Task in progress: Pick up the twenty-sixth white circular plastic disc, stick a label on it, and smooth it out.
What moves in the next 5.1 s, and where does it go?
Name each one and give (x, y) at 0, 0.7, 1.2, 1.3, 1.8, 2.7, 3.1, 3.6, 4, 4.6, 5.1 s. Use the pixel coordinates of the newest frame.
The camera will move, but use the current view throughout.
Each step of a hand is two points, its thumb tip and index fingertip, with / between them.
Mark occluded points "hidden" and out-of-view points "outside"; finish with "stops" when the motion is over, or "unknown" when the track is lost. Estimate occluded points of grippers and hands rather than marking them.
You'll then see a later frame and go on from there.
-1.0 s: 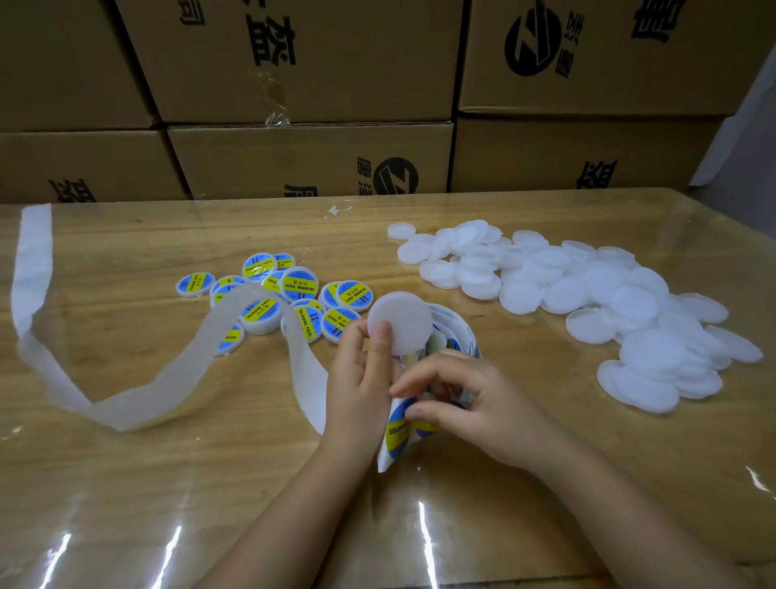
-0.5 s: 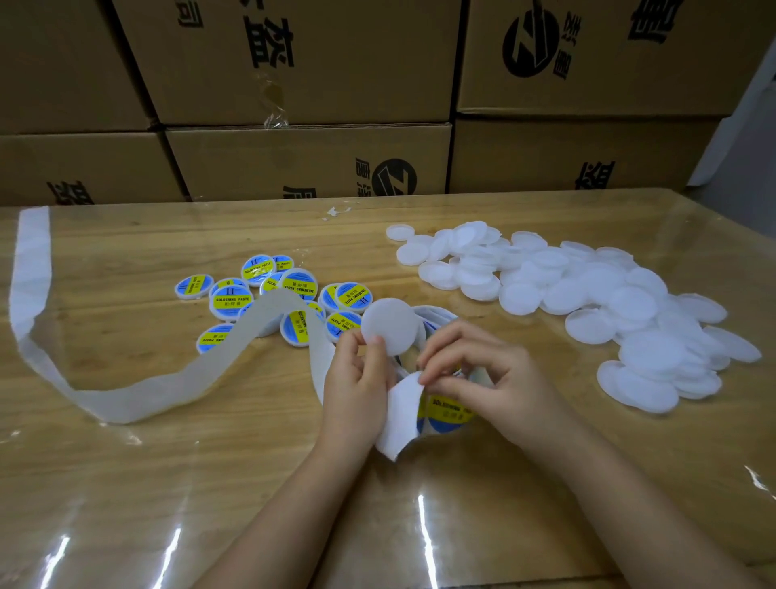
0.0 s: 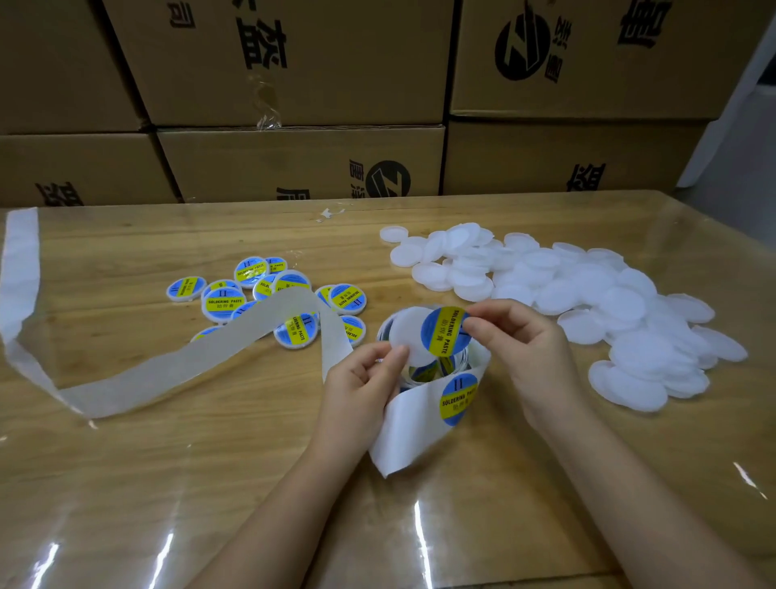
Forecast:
white plastic disc: (415, 335) (426, 347) (431, 348) (431, 348) (433, 353) (446, 366) (447, 369) (425, 361) (417, 363) (410, 367) (409, 368)
round blue and yellow label: (446, 332) (431, 347) (434, 348) (435, 348) (436, 354) (446, 366) (447, 369) (425, 361) (417, 363) (410, 367) (410, 368)
left hand: (405, 348)/(416, 359) (415, 356)/(430, 363) (420, 360)/(435, 366) (423, 360)/(436, 362) (425, 361)/(426, 385) (420, 349)/(425, 392) (420, 353)/(424, 393) (391, 334)/(398, 382) (385, 330)/(386, 385) (411, 346)/(421, 341) (389, 337)/(410, 365)
right hand: (461, 322)/(460, 314) (445, 333)/(442, 322) (446, 336)/(445, 329) (446, 335)/(445, 331) (440, 339)/(450, 315) (430, 347)/(440, 348) (426, 334)/(440, 346) (406, 389)/(416, 343) (434, 358)/(412, 340) (423, 353)/(410, 345) (424, 352)/(409, 346)

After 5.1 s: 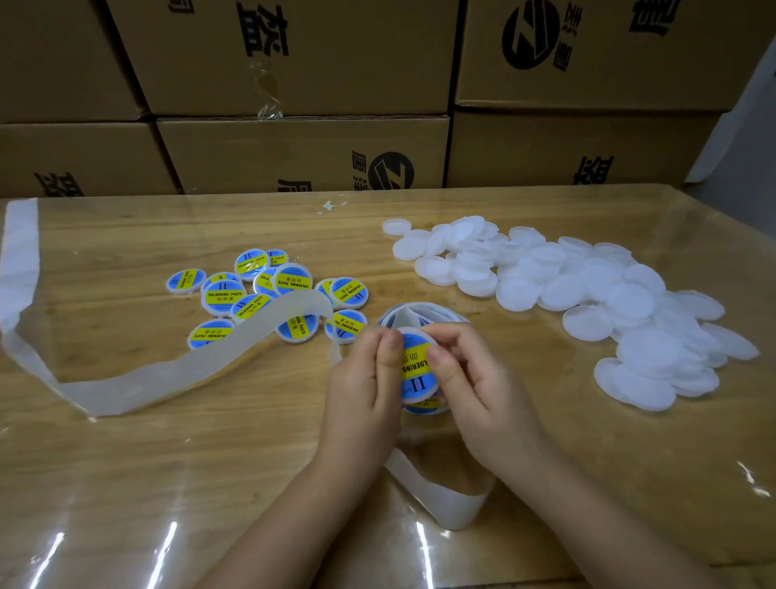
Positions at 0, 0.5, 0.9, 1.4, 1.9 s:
white plastic disc: (411, 364) (419, 370) (434, 342) (357, 306) (296, 310)
round blue and yellow label: (412, 364) (419, 370) (434, 342) (357, 306) (296, 308)
left hand: (391, 333)/(412, 361) (395, 338)/(412, 360) (424, 371)/(425, 359) (344, 310)/(339, 330) (313, 314)/(304, 323)
right hand: (427, 348)/(411, 342) (422, 350)/(416, 352) (441, 330)/(436, 317) (460, 324)/(444, 303) (435, 367)/(426, 354)

